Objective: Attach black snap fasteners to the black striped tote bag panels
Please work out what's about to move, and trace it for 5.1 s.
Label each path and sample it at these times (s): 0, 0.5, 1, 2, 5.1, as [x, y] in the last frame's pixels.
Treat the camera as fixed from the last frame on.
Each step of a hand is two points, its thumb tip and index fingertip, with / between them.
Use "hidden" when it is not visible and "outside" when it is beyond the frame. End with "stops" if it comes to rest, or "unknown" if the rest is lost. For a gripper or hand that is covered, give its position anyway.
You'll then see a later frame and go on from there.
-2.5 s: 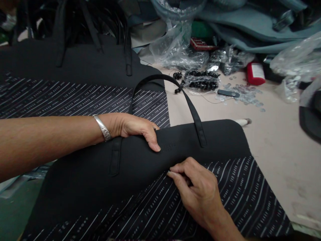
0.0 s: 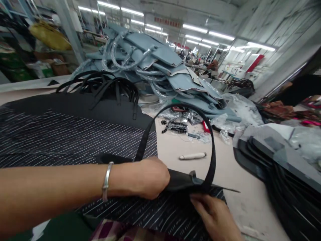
black striped tote bag panel: [168, 194] [158, 197] [156, 197] [158, 194] hidden
left hand: [157, 188]/[161, 186] [163, 232]/[166, 203] unknown
right hand: [198, 200]/[193, 202] [174, 179]/[171, 181] [168, 175]/[170, 176] [168, 174]/[169, 174] [190, 140]/[191, 138]

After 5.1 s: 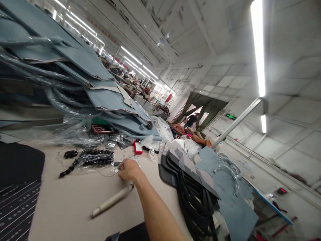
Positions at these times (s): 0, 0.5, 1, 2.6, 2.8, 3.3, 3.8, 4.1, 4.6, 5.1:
white-wrapped hand tool: [113, 200] [113, 200] [113, 200] [113, 200] [113, 200] [113, 200] [120, 190] [104, 234] outside outside
small silver washer: hidden hidden [118, 170] outside outside outside outside outside outside outside
right hand: [116, 173]/[119, 169] [114, 174]/[117, 169] [115, 173]/[118, 170] outside outside outside [117, 197]/[120, 189] [125, 203]/[123, 211] [115, 206]/[116, 234] outside

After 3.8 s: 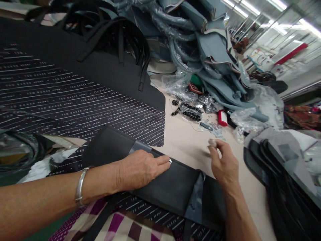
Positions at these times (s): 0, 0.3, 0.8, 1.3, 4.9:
black striped tote bag panel: [158, 187] [157, 189] [160, 192] [160, 190] [271, 145]
white-wrapped hand tool: [213, 143] [204, 164] [192, 165] [195, 164] hidden
left hand: [156, 167]/[168, 166] [156, 168]/[168, 167] [157, 169]/[167, 166] [153, 172]/[164, 167] [165, 174]/[169, 169]
right hand: [211, 147]/[213, 142] [231, 157]/[225, 161] [214, 152]/[211, 171] [186, 154]/[190, 176] unknown

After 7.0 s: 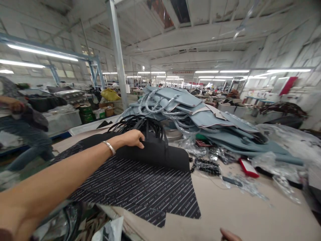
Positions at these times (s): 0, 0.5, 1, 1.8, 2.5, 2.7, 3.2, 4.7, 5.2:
black striped tote bag panel: [138, 171] outside outside outside outside outside outside outside outside
left hand: [143, 147]/[142, 145] [194, 177]/[186, 170] [190, 213]/[186, 205] [191, 226]/[195, 228] [192, 225]/[195, 228] [195, 225]/[196, 230] [197, 222]/[199, 227] [197, 222]/[197, 228] [204, 209]/[204, 214]

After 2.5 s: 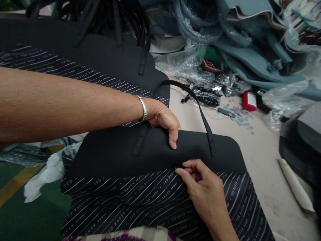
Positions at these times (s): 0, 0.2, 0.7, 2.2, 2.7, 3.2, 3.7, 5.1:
black striped tote bag panel: [163, 177] [163, 174] [162, 172] [161, 172] [165, 171] [198, 176] [191, 173] [179, 157]
left hand: [172, 151]/[175, 152] [175, 151]/[175, 153] [178, 148]/[179, 151] [178, 148]/[176, 150] [193, 140]/[189, 141] outside [155, 150]/[165, 152] [173, 146]/[193, 147]
right hand: [179, 168]/[182, 168] [180, 168]/[184, 171] [181, 168]/[181, 170] [180, 167]/[182, 173] [206, 166]/[235, 149] [261, 197]/[269, 180] [234, 219]/[222, 219] [253, 132]/[250, 135]

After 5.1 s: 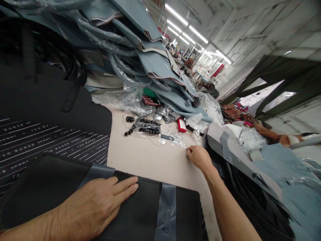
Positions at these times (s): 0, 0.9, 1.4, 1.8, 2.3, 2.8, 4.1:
black striped tote bag panel: [120, 211] [119, 225] [122, 219] [118, 224] [123, 224] [121, 227] [128, 223]
small silver washer: hidden [160, 167] [159, 157] [158, 159] [155, 166] [136, 186] [138, 187]
left hand: [112, 198]/[138, 188] [119, 203]/[136, 189] [119, 204]/[136, 190] [120, 204]/[136, 190] [120, 204]/[136, 189] [120, 208]/[133, 194] [117, 209]/[138, 193]
right hand: [187, 152]/[187, 154] [163, 163]/[163, 160] [161, 162]/[159, 156] [161, 162]/[156, 157] [155, 168]/[154, 163] [139, 187]/[138, 182] unknown

